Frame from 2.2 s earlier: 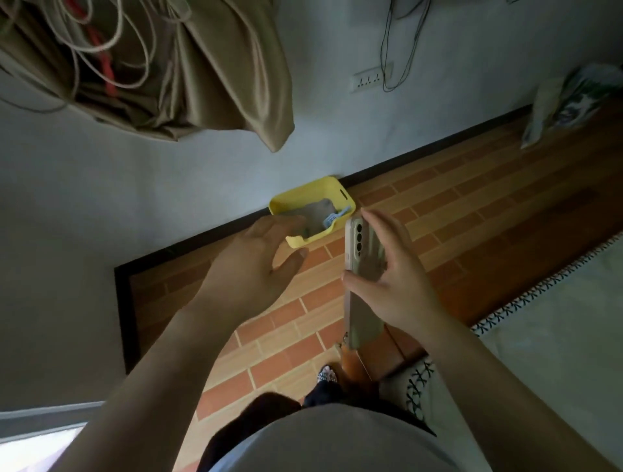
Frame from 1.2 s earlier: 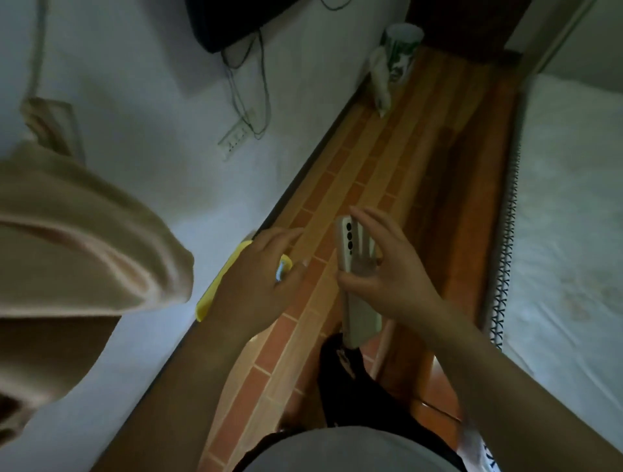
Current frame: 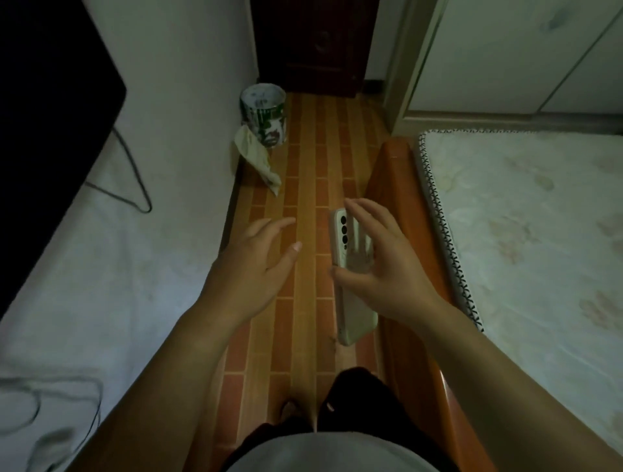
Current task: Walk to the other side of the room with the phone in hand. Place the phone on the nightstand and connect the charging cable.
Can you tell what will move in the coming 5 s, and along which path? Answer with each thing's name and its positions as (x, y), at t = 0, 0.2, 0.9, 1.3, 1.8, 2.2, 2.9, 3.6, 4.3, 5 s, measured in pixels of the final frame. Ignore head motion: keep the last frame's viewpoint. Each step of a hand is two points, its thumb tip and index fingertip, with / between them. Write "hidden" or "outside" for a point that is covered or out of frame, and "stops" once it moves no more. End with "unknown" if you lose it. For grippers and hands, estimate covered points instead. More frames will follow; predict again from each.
white phone with charm: (353, 275) (368, 205) (376, 56) (376, 2) outside outside outside outside outside outside
left hand: (299, 241)/(297, 213) (325, 170)/(325, 153) (351, 36)/(349, 34) outside outside outside outside outside outside outside
right hand: (326, 266)/(344, 195) (347, 197)/(367, 142) (365, 53)/(377, 22) outside outside outside outside outside outside outside

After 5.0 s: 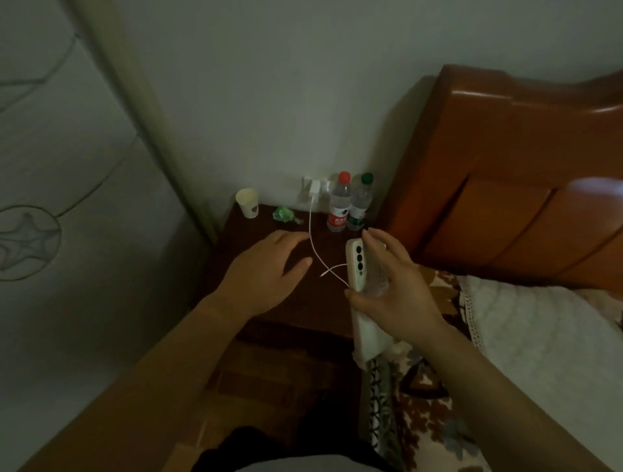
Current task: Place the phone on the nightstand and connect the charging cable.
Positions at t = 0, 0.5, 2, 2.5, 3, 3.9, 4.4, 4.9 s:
white phone with charm: (369, 300) (298, 271) (293, 297) (290, 294) (289, 287) (277, 288) (262, 292) (252, 298)
white charging cable: (327, 268) (327, 268) (327, 268) (327, 268) (326, 270) (324, 286) (318, 290) (311, 292)
left hand: (312, 255)/(310, 226) (254, 246)/(261, 227) (286, 297)/(293, 276) (288, 301)/(296, 277) (291, 292)/(293, 272) (296, 307)/(303, 280) (281, 311)/(285, 277) (272, 315)/(277, 284)
right hand: (344, 291)/(363, 229) (280, 270)/(294, 221) (288, 318)/(310, 284) (323, 287)/(327, 275) (323, 280)/(325, 273) (313, 301)/(312, 297) (295, 300)/(294, 294) (284, 303)/(282, 297)

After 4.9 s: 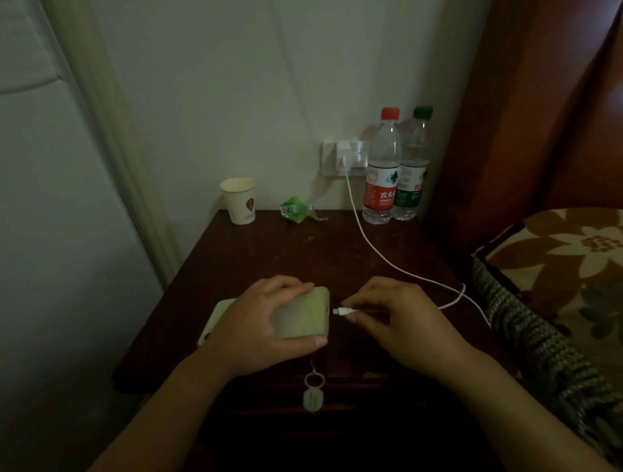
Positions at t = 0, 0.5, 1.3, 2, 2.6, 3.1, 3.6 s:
white phone with charm: (270, 316) (268, 314) (270, 313) (274, 316) (282, 313) (296, 289) (308, 288)
white charging cable: (404, 272) (404, 272) (406, 272) (409, 273) (411, 273) (426, 279) (413, 275)
left hand: (326, 343)/(320, 281) (327, 339)/(318, 279) (328, 338)/(321, 277) (334, 341)/(324, 280) (341, 334)/(329, 278) (343, 303)/(334, 264) (297, 304)/(297, 272)
right hand: (345, 316)/(337, 305) (337, 305)/(329, 295) (334, 308)/(329, 303) (345, 314)/(343, 307) (349, 308)/(346, 301) (354, 288)/(355, 282) (329, 303)/(329, 277)

